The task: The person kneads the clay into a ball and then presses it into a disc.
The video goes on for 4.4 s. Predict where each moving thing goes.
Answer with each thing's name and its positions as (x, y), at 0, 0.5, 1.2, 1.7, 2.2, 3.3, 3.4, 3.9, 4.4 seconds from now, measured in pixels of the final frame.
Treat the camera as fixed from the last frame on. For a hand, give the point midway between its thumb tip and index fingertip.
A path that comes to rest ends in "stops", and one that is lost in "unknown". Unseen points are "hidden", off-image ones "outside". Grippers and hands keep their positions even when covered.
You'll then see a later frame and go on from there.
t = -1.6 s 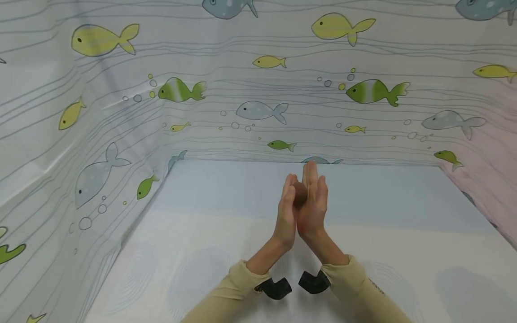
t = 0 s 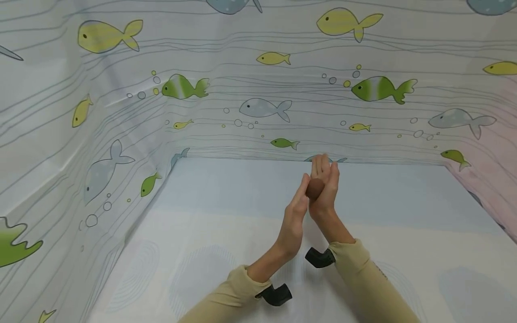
brown clay ball: (315, 188) (302, 190) (284, 182) (299, 184) (312, 185) (287, 179) (293, 181) (312, 187) (302, 196)
left hand: (301, 186) (289, 175) (272, 151) (288, 168) (296, 177) (274, 149) (279, 154) (300, 180) (290, 171)
right hand: (326, 157) (308, 165) (294, 177) (303, 163) (323, 152) (303, 166) (308, 163) (326, 154) (314, 175)

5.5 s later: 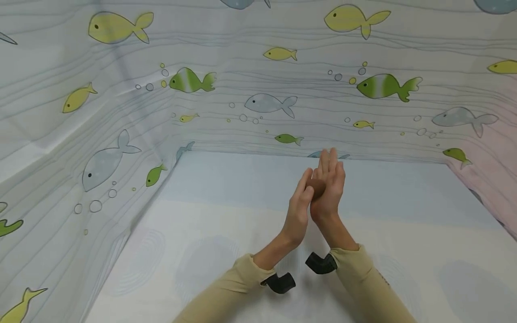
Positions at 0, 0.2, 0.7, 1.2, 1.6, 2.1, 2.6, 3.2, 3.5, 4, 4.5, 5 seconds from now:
brown clay ball: (317, 188) (319, 189) (317, 188) (294, 185) (299, 186) (319, 190) (308, 194) (289, 193) (291, 191) (308, 186) (311, 187) (293, 190)
left hand: (306, 178) (310, 183) (306, 180) (276, 163) (287, 159) (311, 180) (296, 172) (270, 153) (275, 156) (293, 172) (294, 172) (276, 162)
right hand: (333, 154) (336, 152) (329, 153) (310, 169) (314, 167) (336, 156) (315, 167) (303, 188) (305, 181) (323, 156) (324, 154) (307, 174)

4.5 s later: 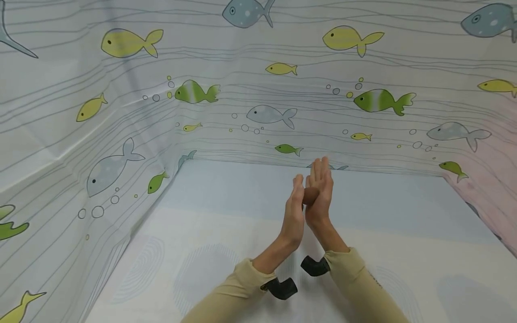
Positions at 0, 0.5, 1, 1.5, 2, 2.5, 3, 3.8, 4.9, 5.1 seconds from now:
brown clay ball: (310, 196) (293, 198) (292, 196) (309, 208) (316, 210) (299, 210) (290, 201) (309, 201) (292, 195) (295, 195)
left hand: (294, 181) (277, 171) (277, 165) (296, 193) (306, 202) (283, 184) (270, 164) (299, 188) (285, 158) (292, 162)
right hand: (323, 164) (306, 182) (308, 183) (326, 175) (331, 173) (304, 187) (296, 194) (324, 169) (289, 189) (290, 189)

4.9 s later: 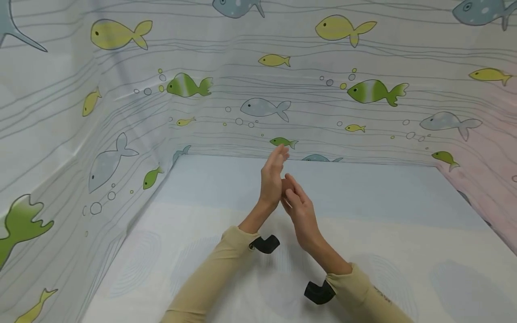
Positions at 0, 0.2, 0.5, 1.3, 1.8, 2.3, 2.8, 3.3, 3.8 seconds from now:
brown clay ball: (287, 187) (290, 186) (294, 186) (298, 207) (295, 220) hidden hidden hidden hidden
left hand: (279, 150) (286, 154) (290, 167) (277, 194) (272, 197) (264, 195) (261, 194) (259, 195) unknown
right hand: (283, 181) (284, 181) (288, 181) (292, 201) (288, 214) (278, 203) (265, 203) (260, 205) unknown

